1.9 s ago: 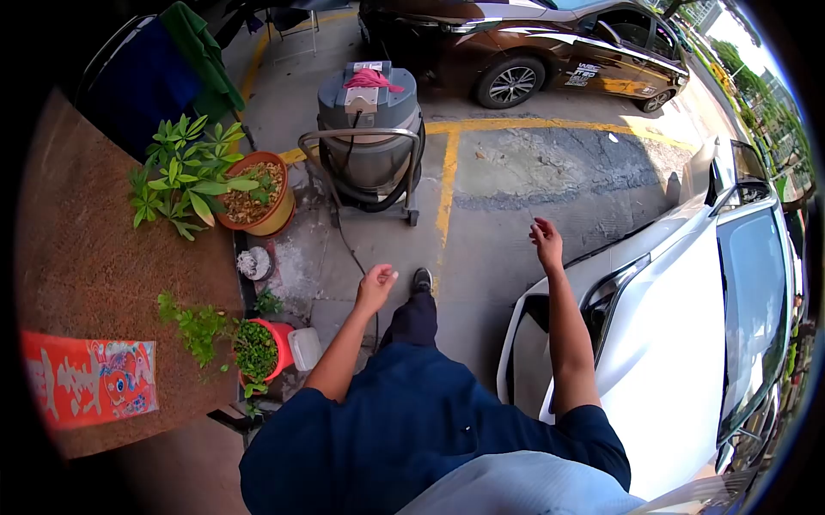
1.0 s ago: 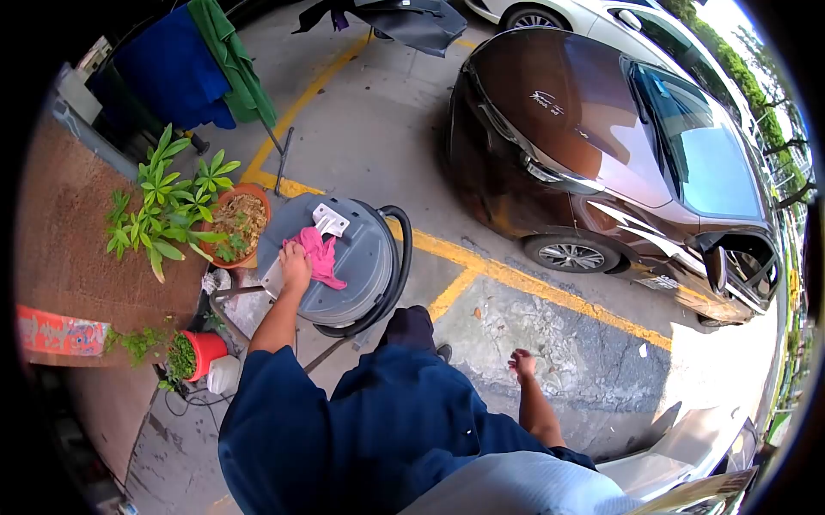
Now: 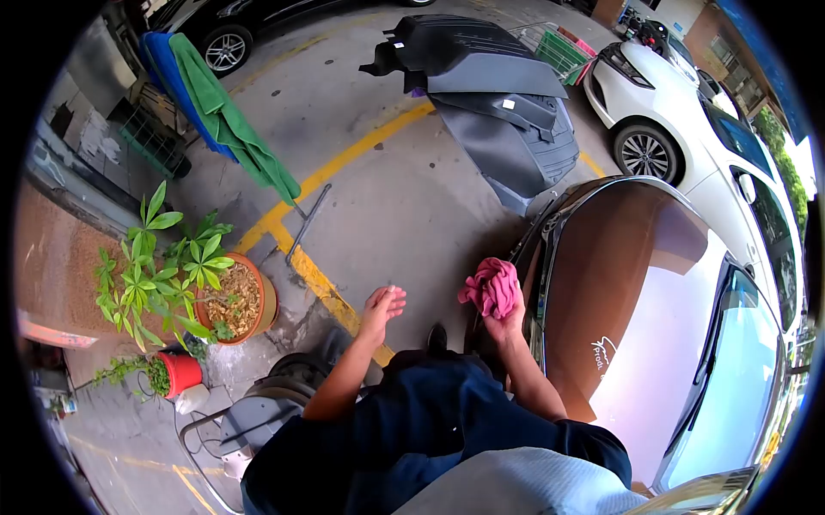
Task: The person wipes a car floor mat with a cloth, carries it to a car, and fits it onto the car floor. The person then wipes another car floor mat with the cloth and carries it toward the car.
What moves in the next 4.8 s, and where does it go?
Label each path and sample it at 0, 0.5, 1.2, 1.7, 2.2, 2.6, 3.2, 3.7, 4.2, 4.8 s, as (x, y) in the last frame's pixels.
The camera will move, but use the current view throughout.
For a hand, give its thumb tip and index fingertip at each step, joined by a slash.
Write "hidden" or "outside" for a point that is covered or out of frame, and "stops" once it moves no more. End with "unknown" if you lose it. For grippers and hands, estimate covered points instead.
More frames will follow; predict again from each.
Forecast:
pink cloth: (491, 287) (478, 41) (434, 25) (419, 40) (499, 65) (506, 37) (453, 25) (562, 87) (492, 23) (474, 22)
black molded car floor mat: (467, 54) (467, 54) (458, 53) (457, 44) (463, 48) (463, 45) (455, 48) (462, 50) (458, 55) (448, 57)
left hand: (391, 287)/(398, 287) (377, 120)/(386, 126) (403, 51)/(407, 54) (406, 43)/(414, 45) (409, 45)/(415, 46) (410, 49)/(416, 48) (406, 52)/(412, 53) stops
right hand: (516, 279)/(494, 267) (471, 44)/(478, 32) (447, 28)/(442, 22) (419, 47)/(419, 41) (493, 62)/(505, 64) (497, 43)/(505, 40) (459, 28)/(463, 25) (557, 77)/(563, 82) (491, 27)/(492, 24) (471, 23)/(470, 21)

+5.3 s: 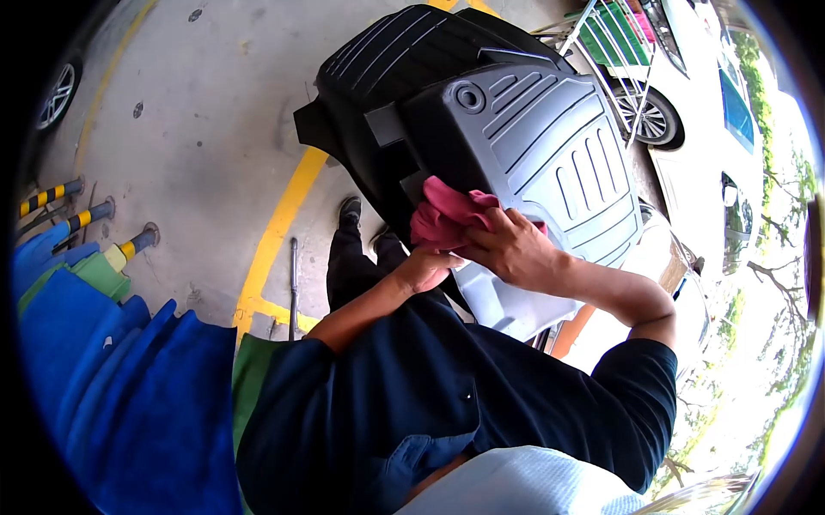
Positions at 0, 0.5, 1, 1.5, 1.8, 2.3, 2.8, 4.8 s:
pink cloth: (450, 216) (472, 248) (414, 109) (498, 62) (575, 72) (631, 201) (633, 164) hidden
left hand: (460, 262)/(466, 220) (463, 261)/(471, 228) (466, 243)/(468, 225) (467, 241)/(466, 212) (450, 250)/(451, 217) (446, 247)/(450, 219) (440, 239)/(445, 217) unknown
right hand: (479, 243)/(464, 234) (491, 272)/(482, 259) (455, 85)/(442, 88) (562, 58)/(552, 55) (613, 99)/(602, 91) (635, 213)/(632, 195) (637, 201)/(635, 193) unknown

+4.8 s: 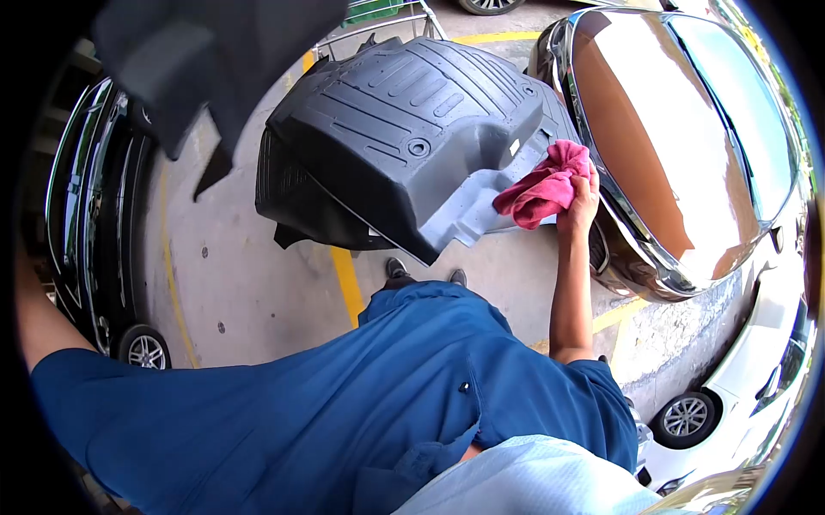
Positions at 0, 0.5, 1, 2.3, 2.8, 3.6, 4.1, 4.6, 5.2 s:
pink cloth: hidden (544, 203) (374, 121) (383, 38) (310, 62) (282, 199) (401, 234) (497, 120) (423, 127)
black molded car floor mat: hidden (360, 135) (342, 167) (377, 142) (369, 142) (379, 157) (386, 176) (385, 169) (387, 160)

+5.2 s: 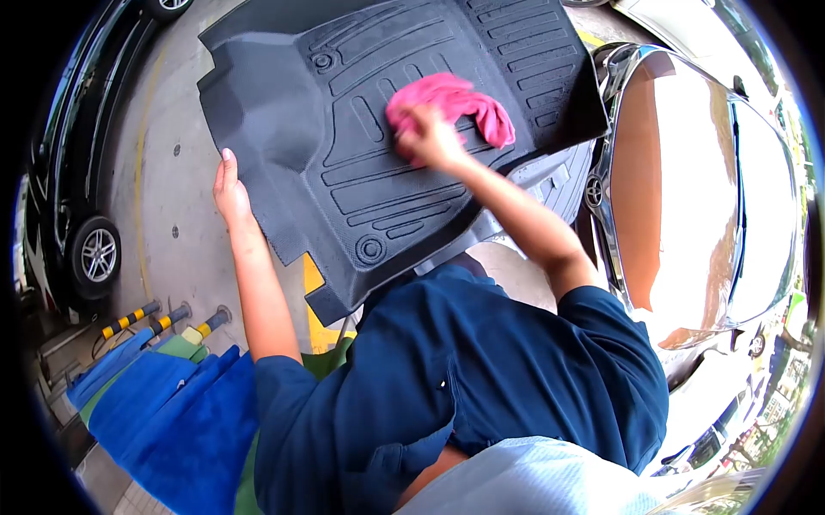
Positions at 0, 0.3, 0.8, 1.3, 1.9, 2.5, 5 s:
pink cloth: (449, 106) (458, 50) (397, 88) (553, 86) outside (370, 39) hidden
black molded car floor mat: (393, 129) (385, 129) (388, 131) (395, 111) (398, 101) (403, 120) hidden
right hand: (414, 135)/(413, 114) (456, 85)/(450, 65) (430, 107)/(405, 86) (560, 75)/(573, 68) outside (377, 53)/(381, 43) unknown

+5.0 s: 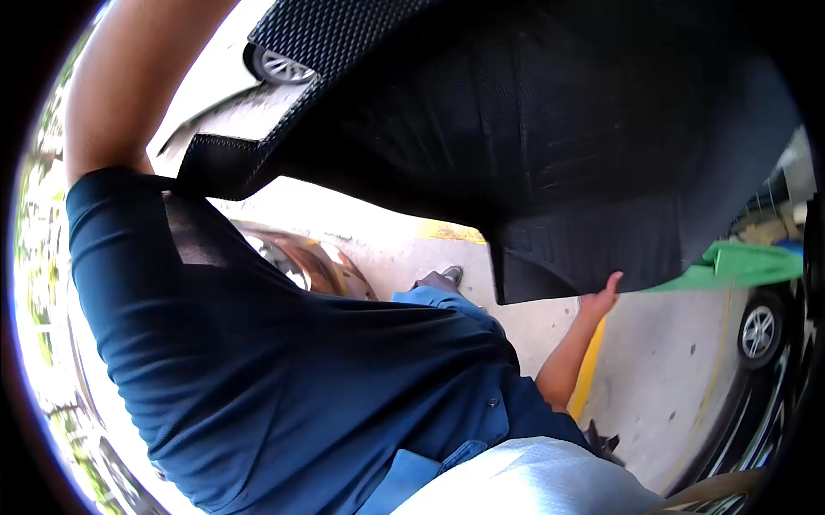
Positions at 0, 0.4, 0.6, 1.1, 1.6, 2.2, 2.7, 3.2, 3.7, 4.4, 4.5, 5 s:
black molded car floor mat: hidden hidden (256, 8) (201, 56) (165, 91) (147, 130) (130, 141) (121, 153) (115, 148) (116, 149) (117, 149) (123, 133)
white car front door: hidden hidden hidden hidden (196, 73) (196, 73) (196, 73) (196, 73) (201, 75) (194, 116) (203, 110) (192, 132)

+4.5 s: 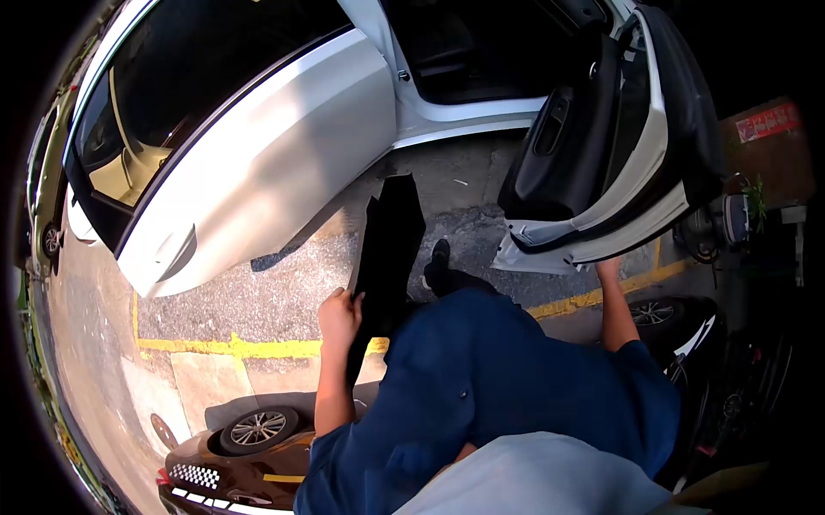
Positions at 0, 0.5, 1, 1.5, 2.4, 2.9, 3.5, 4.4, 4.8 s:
black molded car floor mat: (387, 257) (458, 193) (504, 109) (493, 45) (509, 51) (504, 48) (498, 59) (502, 60) (498, 53)
white car front door: (593, 170) (613, 213) (605, 236) (613, 213) stops
left hand: (361, 296)/(350, 306) (418, 190)/(397, 193) (483, 63)/(466, 64) outside (488, 30)/(482, 32) (485, 27)/(480, 31) (472, 40)/(466, 40) (474, 49)/(465, 48) (466, 49)/(462, 52)
right hand: (602, 242)/(609, 230) (685, 334)/(680, 333) (677, 355)/(676, 348) (529, 182)/(509, 188) (546, 75)/(551, 71) (544, 58)/(548, 59) (514, 84)/(516, 87) (523, 82)/(529, 83) (476, 54)/(476, 45)

